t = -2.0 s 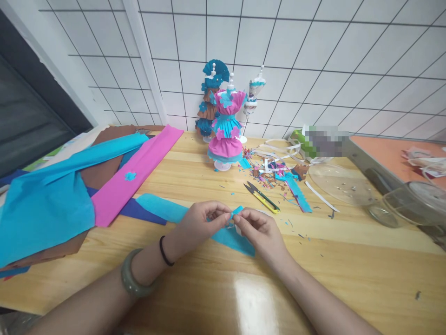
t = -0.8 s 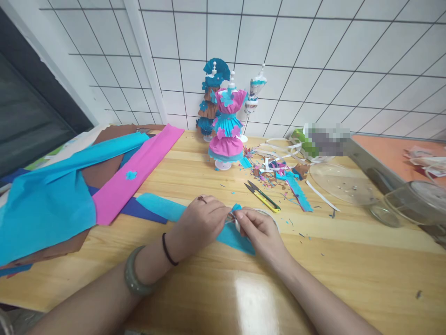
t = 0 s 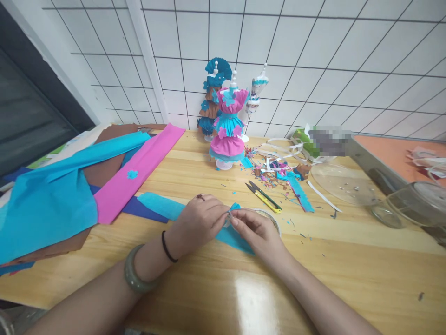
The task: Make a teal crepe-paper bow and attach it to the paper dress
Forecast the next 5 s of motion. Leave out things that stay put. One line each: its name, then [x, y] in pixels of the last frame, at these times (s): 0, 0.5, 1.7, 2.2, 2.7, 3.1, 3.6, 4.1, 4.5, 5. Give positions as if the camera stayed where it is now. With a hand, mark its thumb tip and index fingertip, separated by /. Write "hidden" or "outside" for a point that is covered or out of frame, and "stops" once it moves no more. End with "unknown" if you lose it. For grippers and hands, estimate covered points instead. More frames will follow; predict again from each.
teal crepe-paper bow: [235, 208] [235, 210] [238, 211] [234, 209] [233, 209] [232, 208] [226, 201] [222, 197] [224, 197] [219, 199]
left hand: [225, 213]/[229, 214] [226, 214]/[231, 216] [234, 216]/[233, 219] [231, 210]/[229, 219] [232, 211]/[230, 218] [231, 209]/[229, 217] [225, 202]/[225, 209] [222, 196]/[219, 202] [223, 197]/[219, 204] [219, 192]/[220, 201]
right hand: [232, 220]/[225, 219] [230, 222]/[229, 221] [231, 221]/[232, 221] [233, 218]/[225, 222] [232, 220]/[226, 228] [237, 217]/[231, 232] [231, 220]/[226, 221] [254, 203]/[248, 202] [271, 201]/[262, 197] [259, 202]/[258, 201]

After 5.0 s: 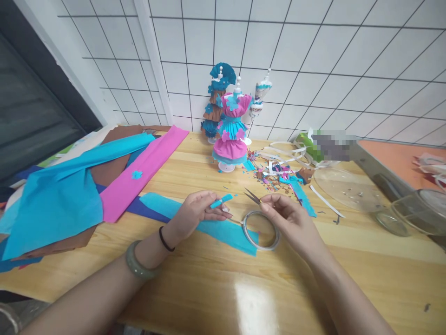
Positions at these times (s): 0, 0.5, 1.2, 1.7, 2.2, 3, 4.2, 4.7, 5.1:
teal crepe-paper bow: [222, 201] [227, 209] [231, 220] [230, 221] [231, 222] [224, 191] [233, 206] [237, 220] [234, 221]
yellow and black thread snips: [262, 204] [250, 219] [247, 226] [247, 226] [248, 226] [270, 202] [276, 201] stops
left hand: [222, 194]/[222, 204] [231, 216]/[227, 209] [232, 229]/[231, 220] [233, 230]/[231, 223] [233, 231]/[231, 223] [225, 215]/[224, 192] [225, 225]/[232, 206] [227, 238]/[238, 222] [230, 235]/[236, 218]
right hand: [261, 205]/[260, 204] [251, 222]/[251, 224] [249, 226]/[249, 232] [249, 227]/[252, 233] [249, 229]/[251, 233] [268, 205]/[270, 198] [245, 220]/[245, 202] [240, 223]/[237, 209] [241, 223]/[241, 224]

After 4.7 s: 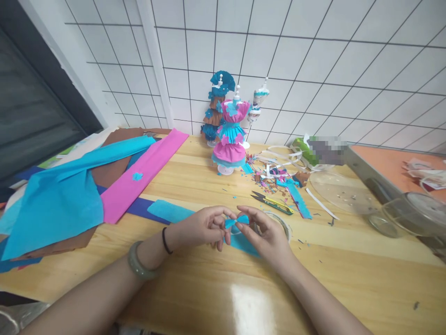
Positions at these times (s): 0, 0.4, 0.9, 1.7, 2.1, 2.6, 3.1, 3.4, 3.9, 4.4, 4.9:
left hand: [226, 238]/[237, 223] [230, 236]/[235, 219] [233, 240]/[237, 225] [233, 238]/[237, 225] [233, 231]/[233, 215] [230, 224]/[231, 225] [232, 222]/[231, 220] [232, 227]/[235, 219] [232, 226]/[233, 216] [231, 221]/[229, 216] [232, 225]/[230, 219]
right hand: [239, 224]/[236, 210] [240, 224]/[240, 225] [236, 228]/[239, 205] [238, 227]/[238, 228] [237, 229]/[238, 229] [235, 226]/[239, 222] [240, 220]/[239, 209] [240, 219]/[239, 212] [236, 225]/[235, 214] stops

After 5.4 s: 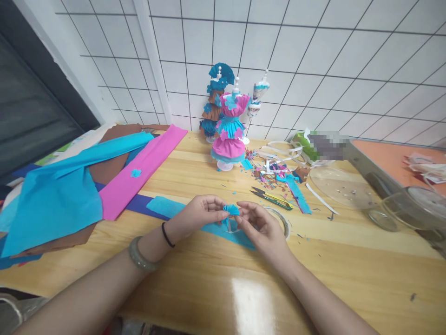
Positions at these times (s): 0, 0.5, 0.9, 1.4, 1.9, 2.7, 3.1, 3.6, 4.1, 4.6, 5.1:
left hand: [232, 216]/[228, 210] [230, 213]/[229, 208] [231, 220]/[229, 206] [229, 218]/[229, 205] [229, 218]/[230, 205] [229, 223]/[229, 209] [231, 226]/[232, 215] [232, 227]/[233, 217] [231, 222]/[230, 216] [228, 218]/[231, 211] [233, 220]/[234, 213]
right hand: [238, 219]/[237, 206] [238, 218]/[237, 205] [234, 223]/[237, 202] [241, 218]/[240, 200] [239, 220]/[239, 202] [246, 214]/[247, 197] [235, 221]/[239, 200] [240, 216]/[245, 196] [240, 217]/[244, 197] [236, 222]/[239, 200] [236, 220]/[240, 199]

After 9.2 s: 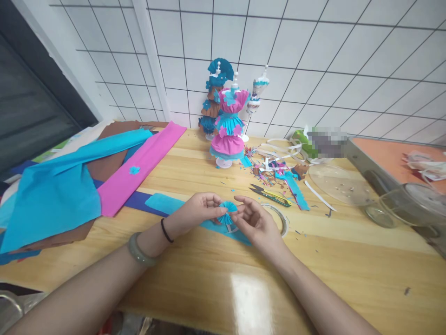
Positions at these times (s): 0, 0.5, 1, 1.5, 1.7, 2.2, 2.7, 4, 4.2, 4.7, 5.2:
teal crepe-paper bow: [228, 213] [228, 214] [229, 220] [229, 220] [229, 221] [229, 217] [235, 212] [241, 206] [240, 206] [241, 205] [248, 198]
left hand: [231, 212]/[226, 211] [232, 213]/[227, 212] [231, 217]/[228, 216] [232, 217]/[228, 217] [232, 218]/[229, 218] [231, 215]/[229, 213] [226, 196]/[228, 198] [222, 153]/[218, 152] [218, 149]/[217, 151] [211, 145]/[216, 149] [218, 118]/[198, 101]
right hand: [233, 216]/[236, 200] [229, 221]/[232, 202] [234, 218]/[236, 198] [230, 221]/[233, 199] [230, 221]/[233, 199] [230, 220]/[233, 199] [237, 215]/[239, 195] [244, 206]/[246, 190] [243, 206]/[244, 190] [244, 205]/[247, 189] [253, 198]/[256, 185]

